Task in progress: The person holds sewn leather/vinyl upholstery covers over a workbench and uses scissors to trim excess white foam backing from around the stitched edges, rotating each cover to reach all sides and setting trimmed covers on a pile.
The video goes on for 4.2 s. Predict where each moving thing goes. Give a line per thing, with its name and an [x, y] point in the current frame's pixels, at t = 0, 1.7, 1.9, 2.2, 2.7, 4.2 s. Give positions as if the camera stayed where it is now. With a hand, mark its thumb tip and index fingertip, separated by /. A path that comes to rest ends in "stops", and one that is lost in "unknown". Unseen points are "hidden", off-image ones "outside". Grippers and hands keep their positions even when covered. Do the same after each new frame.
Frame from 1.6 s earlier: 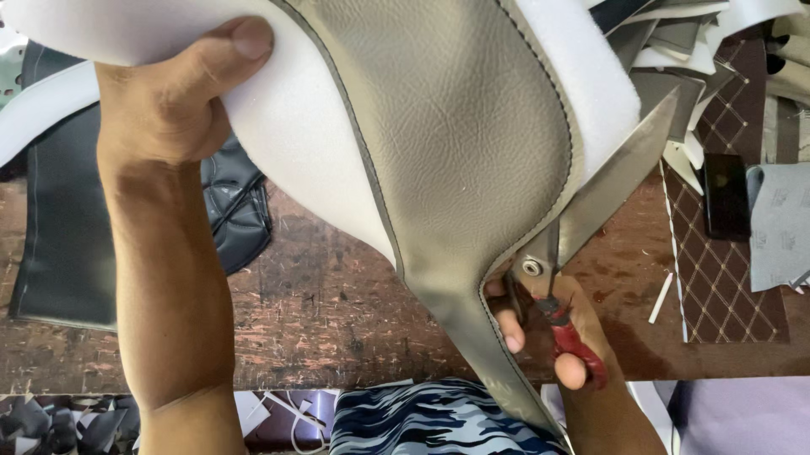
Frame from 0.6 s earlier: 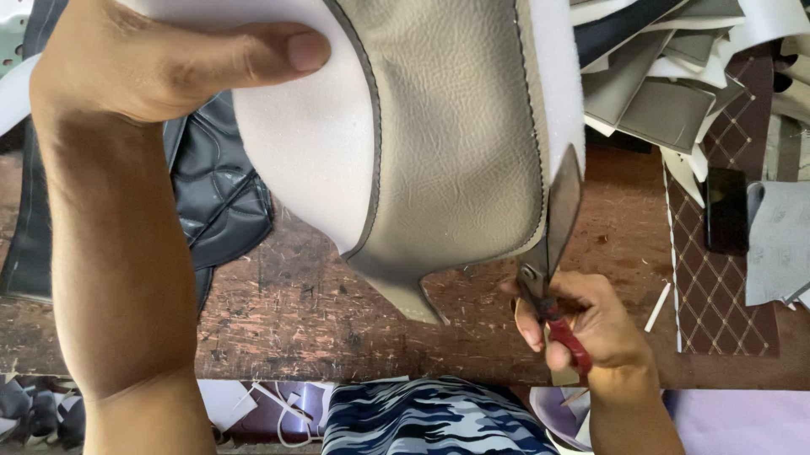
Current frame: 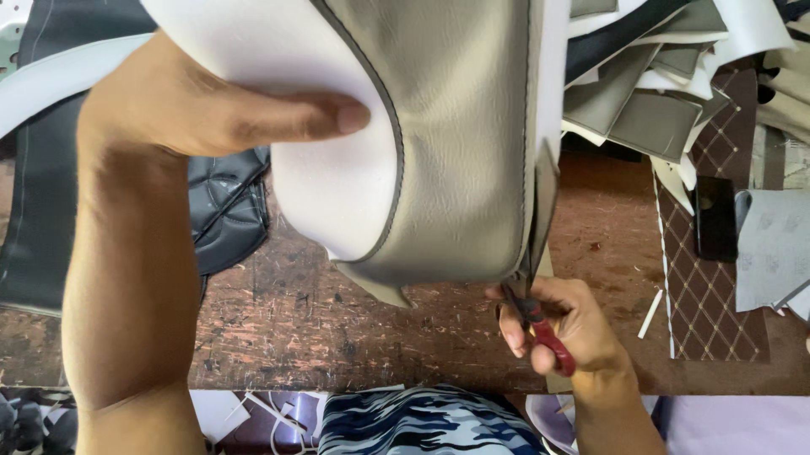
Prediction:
red-handled scissors: [525, 278] [528, 248] [535, 239] [541, 242] [553, 228] [604, 222]
grey foam-backed vinyl cover: [449, 126] hidden [491, 93] [496, 92] [502, 80] [551, 100]
right hand: [546, 367]/[490, 293] [514, 327]/[492, 256] [535, 332]/[488, 248] [519, 319]/[491, 257] [533, 317]/[499, 251] [574, 317]/[537, 241]

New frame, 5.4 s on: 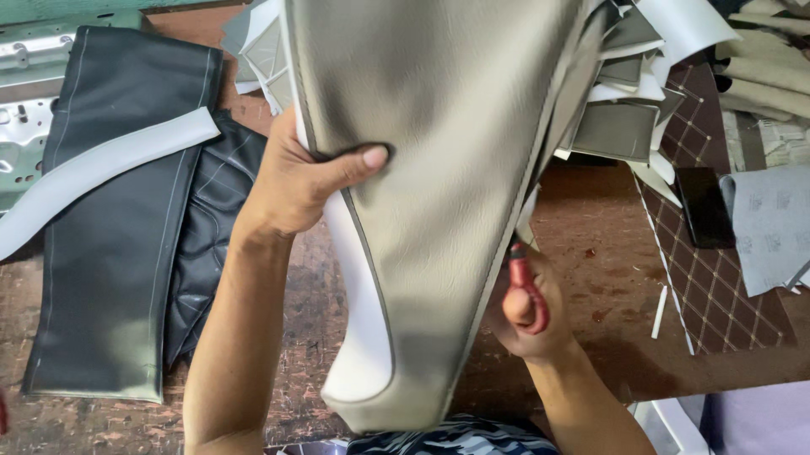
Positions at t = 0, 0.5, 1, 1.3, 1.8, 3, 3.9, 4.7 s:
red-handled scissors: [521, 240] [522, 227] [513, 229] [508, 224] [505, 211] [451, 288] [453, 286] [463, 284]
grey foam-backed vinyl cover: [424, 183] [424, 184] [406, 186] [397, 181] [386, 201] [283, 235] [309, 279] [331, 298]
left hand: [381, 156]/[376, 118] [383, 170]/[382, 128] [347, 155]/[345, 84] [357, 144]/[328, 71] [345, 170]/[328, 111] [219, 220]/[218, 179] [279, 263]/[323, 213] [303, 284]/[358, 236]
right hand: [477, 300]/[485, 252] [502, 288]/[471, 236] [507, 304]/[471, 240] [519, 310]/[458, 253] [487, 284]/[460, 255] [509, 366]/[444, 314] [502, 370]/[440, 320] [497, 367]/[450, 321]

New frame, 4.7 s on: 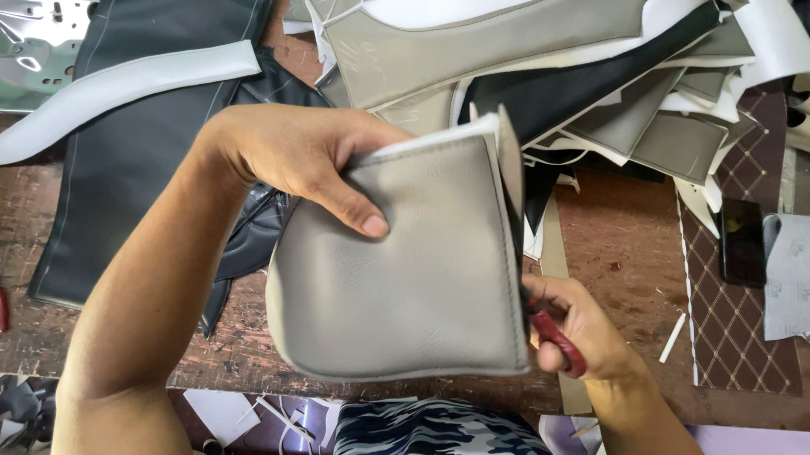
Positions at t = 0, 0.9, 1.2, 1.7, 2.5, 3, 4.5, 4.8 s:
red-handled scissors: [525, 272] [557, 70] [564, 88] [644, 182] [527, 257] [525, 263] [538, 264] [536, 266]
grey foam-backed vinyl cover: [405, 259] [470, 213] [463, 221] [462, 197] [348, 136] [376, 131] [400, 149] [402, 152]
left hand: [383, 238]/[440, 199] [412, 298]/[425, 308] [403, 291]/[468, 264] [388, 225]/[376, 194] [260, 104]/[255, 74] [268, 84]/[259, 58] [321, 159]/[335, 93] [328, 158]/[343, 83]
right hand: [555, 363]/[498, 307] [540, 269]/[527, 242] [537, 271]/[530, 246] [555, 293]/[556, 243] [573, 344]/[509, 281] [558, 354]/[507, 288] [575, 358]/[499, 291] [571, 366]/[500, 296]

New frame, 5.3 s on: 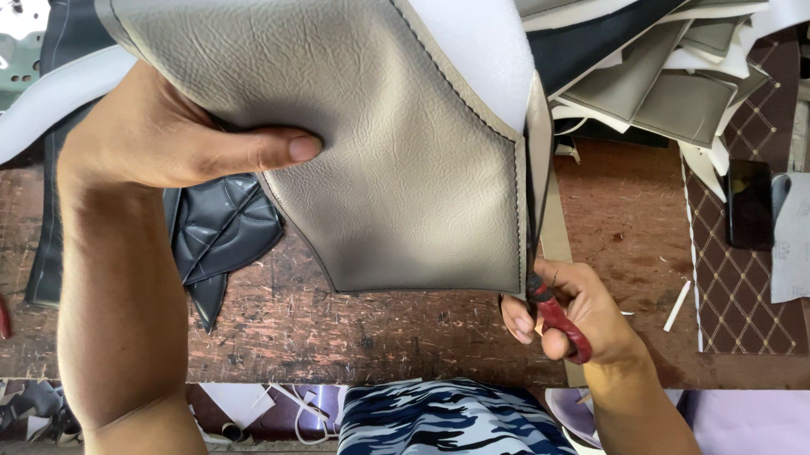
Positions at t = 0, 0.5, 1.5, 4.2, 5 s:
red-handled scissors: [534, 253] [515, 262] [520, 267] [509, 227] [522, 216]
grey foam-backed vinyl cover: [380, 139] [365, 133] [383, 160] hidden [450, 152]
left hand: [297, 159]/[310, 78] [269, 84]/[274, 31] [313, 120]/[317, 32] unknown
right hand: [566, 350]/[494, 277] [555, 363]/[495, 295] [555, 372]/[493, 308] [521, 341]/[487, 280] [523, 325]/[490, 253]

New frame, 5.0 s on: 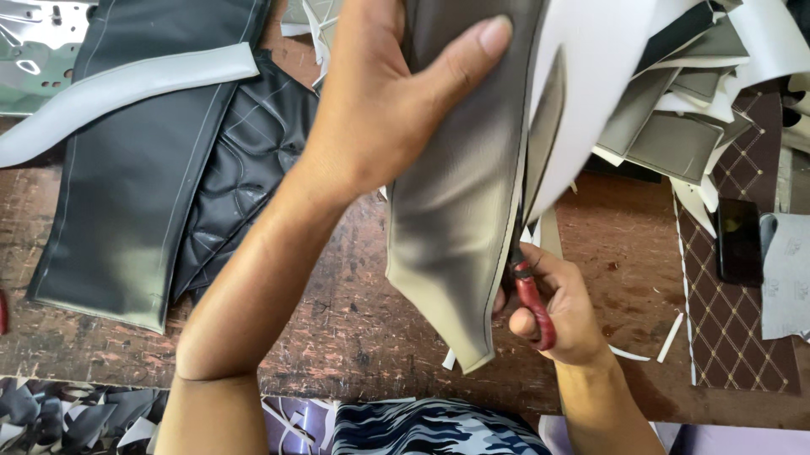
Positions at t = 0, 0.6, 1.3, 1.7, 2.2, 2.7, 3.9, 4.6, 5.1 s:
red-handled scissors: [521, 230] [522, 242] [516, 273] [511, 246] [515, 239] [538, 249] [576, 229] [578, 217] [589, 213]
grey foam-backed vinyl cover: [462, 164] [482, 151] [445, 165] [458, 175] [471, 171] [491, 113] [592, 136] [589, 110] [616, 127]
left hand: [495, 38]/outside [482, 97]/[474, 19] outside outside/[435, 6] outside/[449, 1] outside unknown
right hand: [520, 329]/[491, 264] [489, 290]/[507, 234] [524, 360]/[496, 299] [522, 355]/[485, 283] [513, 345]/[485, 270] [506, 328]/[517, 285] [567, 348]/[519, 253] [581, 350]/[511, 241] [571, 333]/[530, 225]

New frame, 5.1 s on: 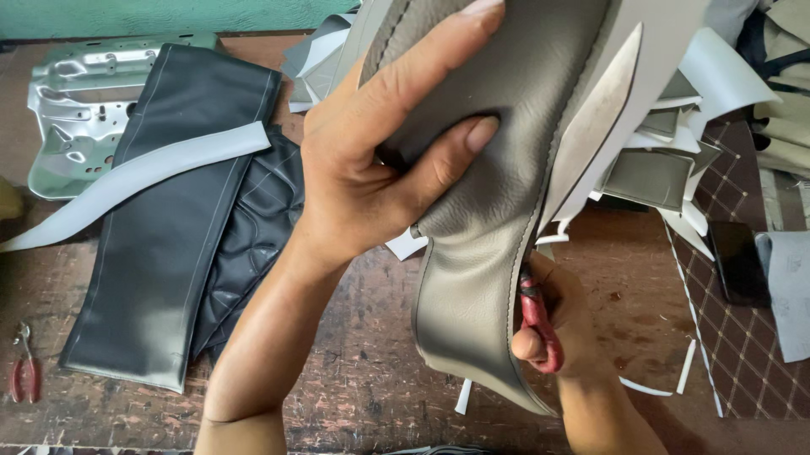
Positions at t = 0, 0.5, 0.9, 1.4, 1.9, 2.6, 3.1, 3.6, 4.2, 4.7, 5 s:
red-handled scissors: [532, 246] [518, 287] [506, 284] [528, 261] [527, 256] [551, 233] [536, 246] [536, 239] [514, 273] [510, 272] [506, 263]
grey foam-backed vinyl cover: [494, 190] [426, 210] [421, 211] [453, 224] [462, 222] [489, 188] [478, 193] [469, 186] [427, 200] stops
left hand: [488, 126]/[462, 44] [289, 70]/[435, 47] [422, 117]/[383, 5] [462, 136]/[399, 22] [483, 167]/[421, 30] [507, 204]/[473, 77] [484, 181]/[459, 69] [483, 192]/[452, 76] [428, 209]/[426, 98] [419, 216]/[437, 105] [432, 220]/[453, 111]
right hand: [523, 348]/[491, 260] [502, 358]/[510, 320] [508, 375]/[487, 314] [529, 375]/[481, 299] [522, 363]/[479, 290] [551, 341]/[509, 241] [528, 340]/[487, 253] [540, 341]/[489, 246] [574, 379]/[480, 298] [557, 380]/[482, 300] [549, 375]/[477, 296]

